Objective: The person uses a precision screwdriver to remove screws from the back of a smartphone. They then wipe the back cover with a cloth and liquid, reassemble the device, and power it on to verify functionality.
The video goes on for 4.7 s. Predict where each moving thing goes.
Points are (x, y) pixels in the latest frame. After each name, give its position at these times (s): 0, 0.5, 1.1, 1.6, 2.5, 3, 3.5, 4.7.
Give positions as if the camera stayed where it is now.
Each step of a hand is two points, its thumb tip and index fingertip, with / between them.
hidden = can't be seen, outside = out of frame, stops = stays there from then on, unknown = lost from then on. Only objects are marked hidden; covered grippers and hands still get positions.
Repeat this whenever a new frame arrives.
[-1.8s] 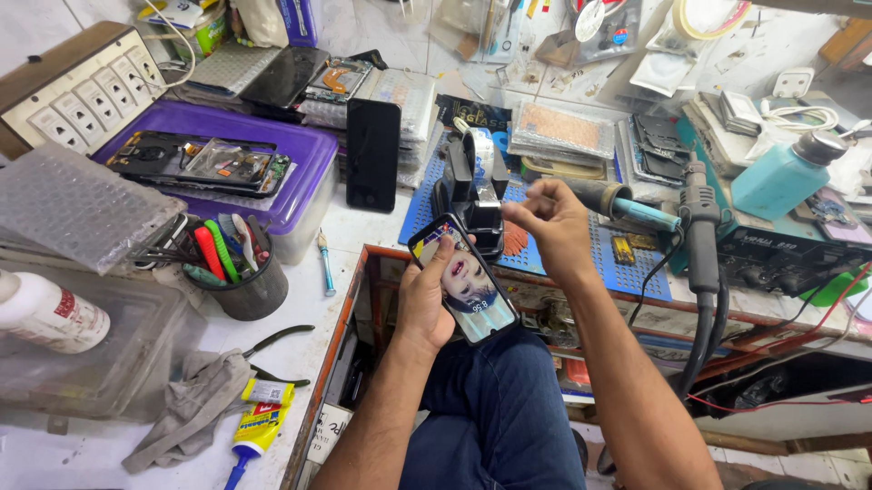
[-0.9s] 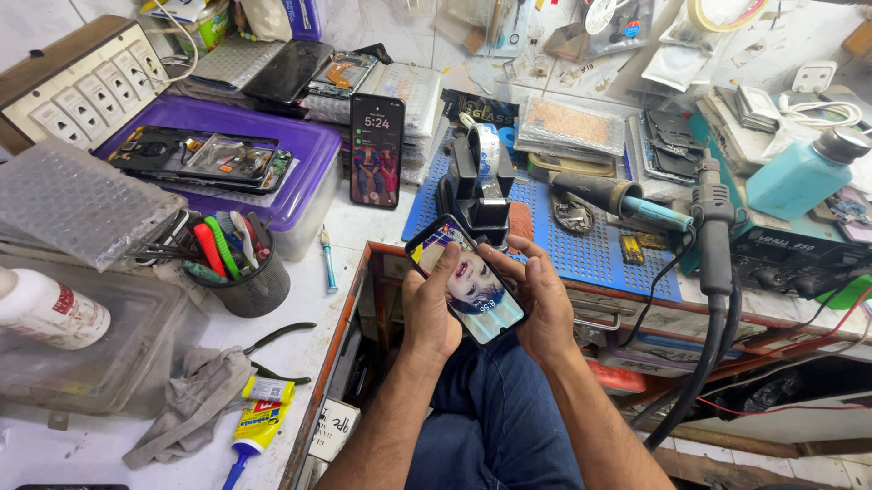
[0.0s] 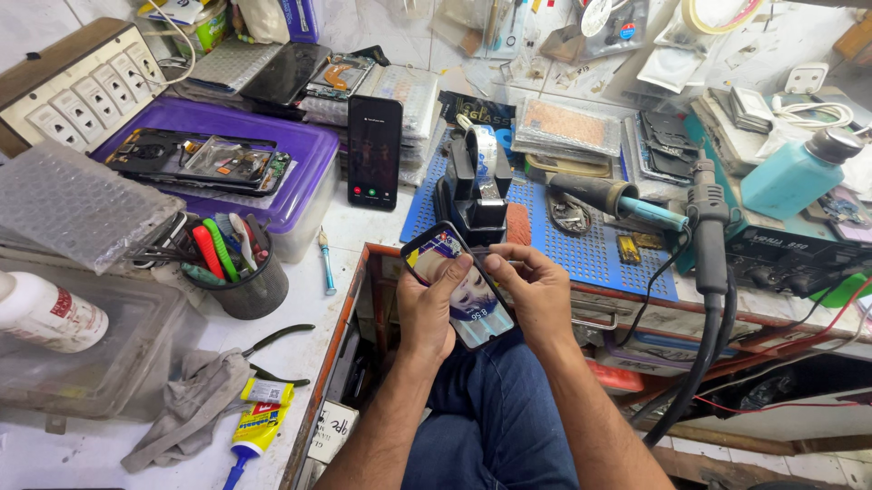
black smartphone with child wallpaper: (458, 284) (464, 291) (474, 269) (473, 266) (465, 287) (463, 279) (461, 284) (477, 302)
left hand: (464, 259)/(453, 251) (470, 269)/(460, 259) (467, 236)/(474, 222) (466, 231)/(472, 222) (463, 257)/(462, 245) (463, 260)/(461, 247) (465, 261)/(457, 253) (478, 282)/(460, 257)
right hand: (497, 256)/(495, 247) (490, 262)/(476, 270) (513, 186)/(520, 190) (495, 181)/(519, 165) (505, 225)/(520, 204) (545, 278)/(535, 247) (507, 309)/(550, 263) (499, 307)/(471, 305)

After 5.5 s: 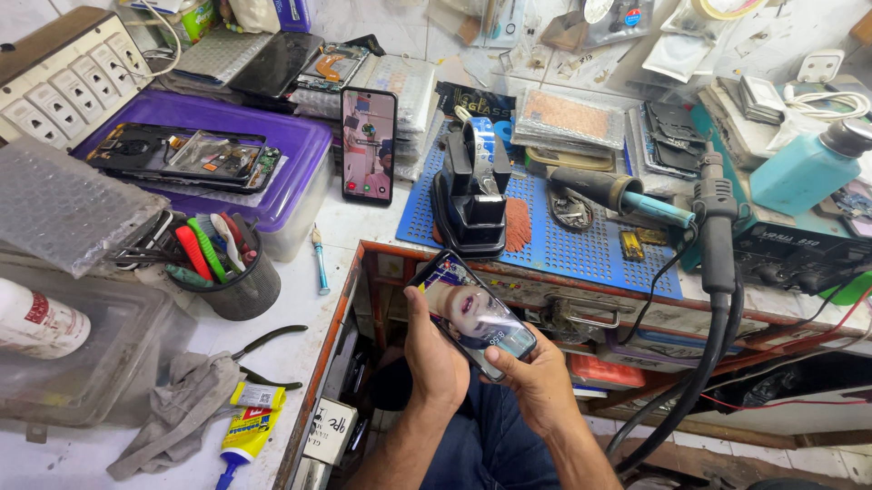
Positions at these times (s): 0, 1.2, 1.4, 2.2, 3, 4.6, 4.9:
black smartphone with child wallpaper: (473, 313) (534, 330) (518, 332) (492, 307) (490, 306) (452, 316) (473, 345)
left hand: (407, 292)/(445, 273) (469, 356)/(482, 352) (430, 318)/(505, 331) (440, 302)/(517, 307) (437, 303)/(515, 305) (431, 336)/(497, 335) (427, 353)/(486, 335)
right hand: (490, 347)/(494, 320) (570, 299)/(562, 286) (539, 280)/(530, 278) (541, 309)/(529, 294) (537, 311)/(529, 294) (784, 434)/(789, 431) outside

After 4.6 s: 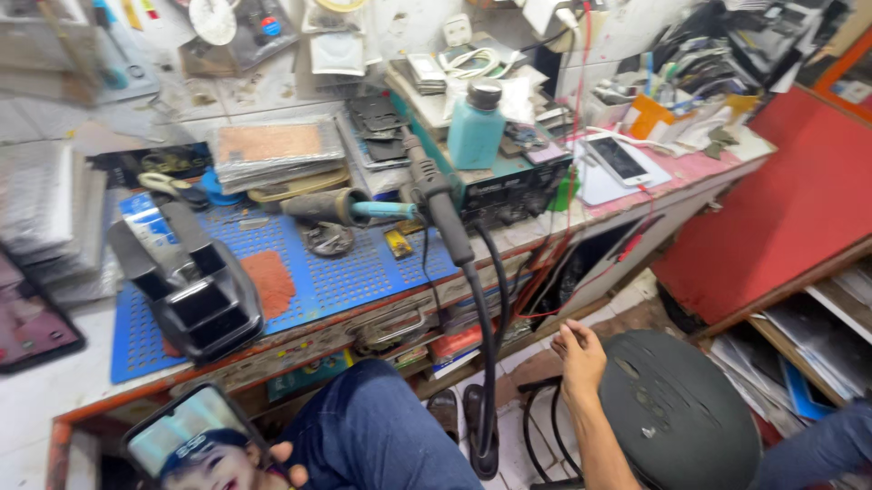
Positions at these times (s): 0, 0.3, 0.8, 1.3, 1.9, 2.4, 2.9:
black smartphone with child wallpaper: (204, 449) (246, 465) (277, 452) (189, 134) (194, 159) (199, 167) (199, 167)
black tape dispenser: (181, 275) (181, 275) (181, 275) (181, 275) (181, 275) (150, 283) outside
left hand: (191, 488)/(282, 424) outside/(268, 434) outside/(299, 425) (290, 485)/(245, 412) (237, 444)/(171, 412) (197, 355)/(115, 339) outside
right hand: (567, 327)/(570, 321) (579, 388)/(585, 386) outside/(306, 384) (251, 185)/(218, 91) (241, 188)/(210, 132) (334, 403)/(290, 364) (404, 481)/(371, 452)

